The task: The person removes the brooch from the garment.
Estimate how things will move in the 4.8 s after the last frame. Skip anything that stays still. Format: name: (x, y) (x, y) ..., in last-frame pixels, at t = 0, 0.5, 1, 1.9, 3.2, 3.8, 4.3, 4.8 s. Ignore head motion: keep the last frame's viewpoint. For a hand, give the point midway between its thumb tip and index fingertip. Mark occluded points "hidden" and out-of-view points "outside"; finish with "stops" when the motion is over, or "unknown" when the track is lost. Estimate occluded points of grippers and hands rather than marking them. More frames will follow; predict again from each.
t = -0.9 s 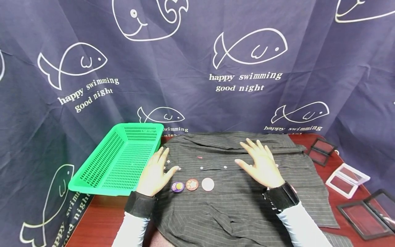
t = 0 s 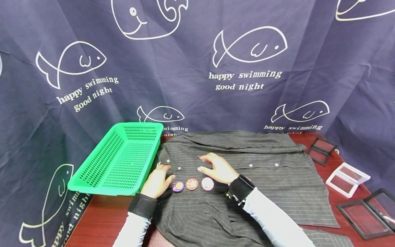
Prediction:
left hand: (175, 172) (177, 180) (182, 185) (179, 186) (177, 183) (177, 183) (179, 180) (180, 185)
right hand: (202, 165) (192, 176) (191, 186) (189, 185) (187, 184) (186, 183) (184, 184) (185, 186)

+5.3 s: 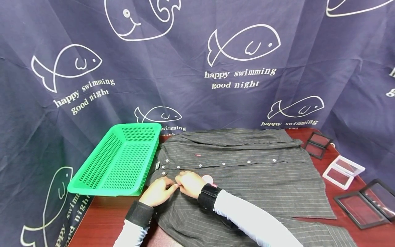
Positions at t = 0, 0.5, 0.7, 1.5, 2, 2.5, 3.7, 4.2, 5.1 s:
right hand: (186, 187) (185, 189) (185, 191) (186, 196) (185, 195) (185, 195) (184, 197) stops

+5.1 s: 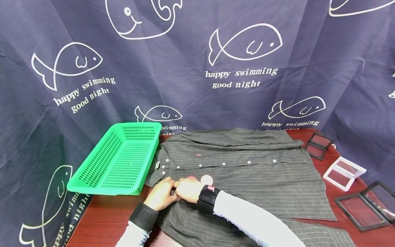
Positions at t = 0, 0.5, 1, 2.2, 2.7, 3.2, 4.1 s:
right hand: (183, 198) (183, 197) (183, 196) (183, 197) (183, 196) (185, 193) (184, 189)

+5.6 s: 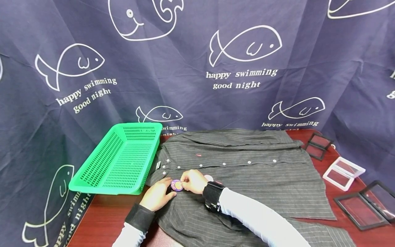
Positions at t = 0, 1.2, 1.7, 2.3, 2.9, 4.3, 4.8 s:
round purple pin badge: (177, 185) (178, 188) (180, 187) (196, 171) (220, 160) (235, 156) (235, 155)
left hand: (177, 188) (177, 191) (177, 191) (177, 191) (177, 191) (183, 181) (203, 169)
right hand: (186, 186) (187, 188) (190, 186) (206, 172) (230, 161) (244, 158) (244, 157)

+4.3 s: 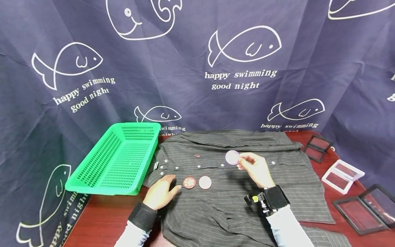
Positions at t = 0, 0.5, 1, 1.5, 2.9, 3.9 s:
round purple pin badge: (233, 157) (233, 156) (229, 157) (227, 158) (219, 166) (216, 162)
left hand: (181, 182) (200, 170) (215, 165) (219, 164) (217, 170) (215, 166)
right hand: (242, 159) (242, 158) (239, 160) (237, 161) (228, 167) (228, 157)

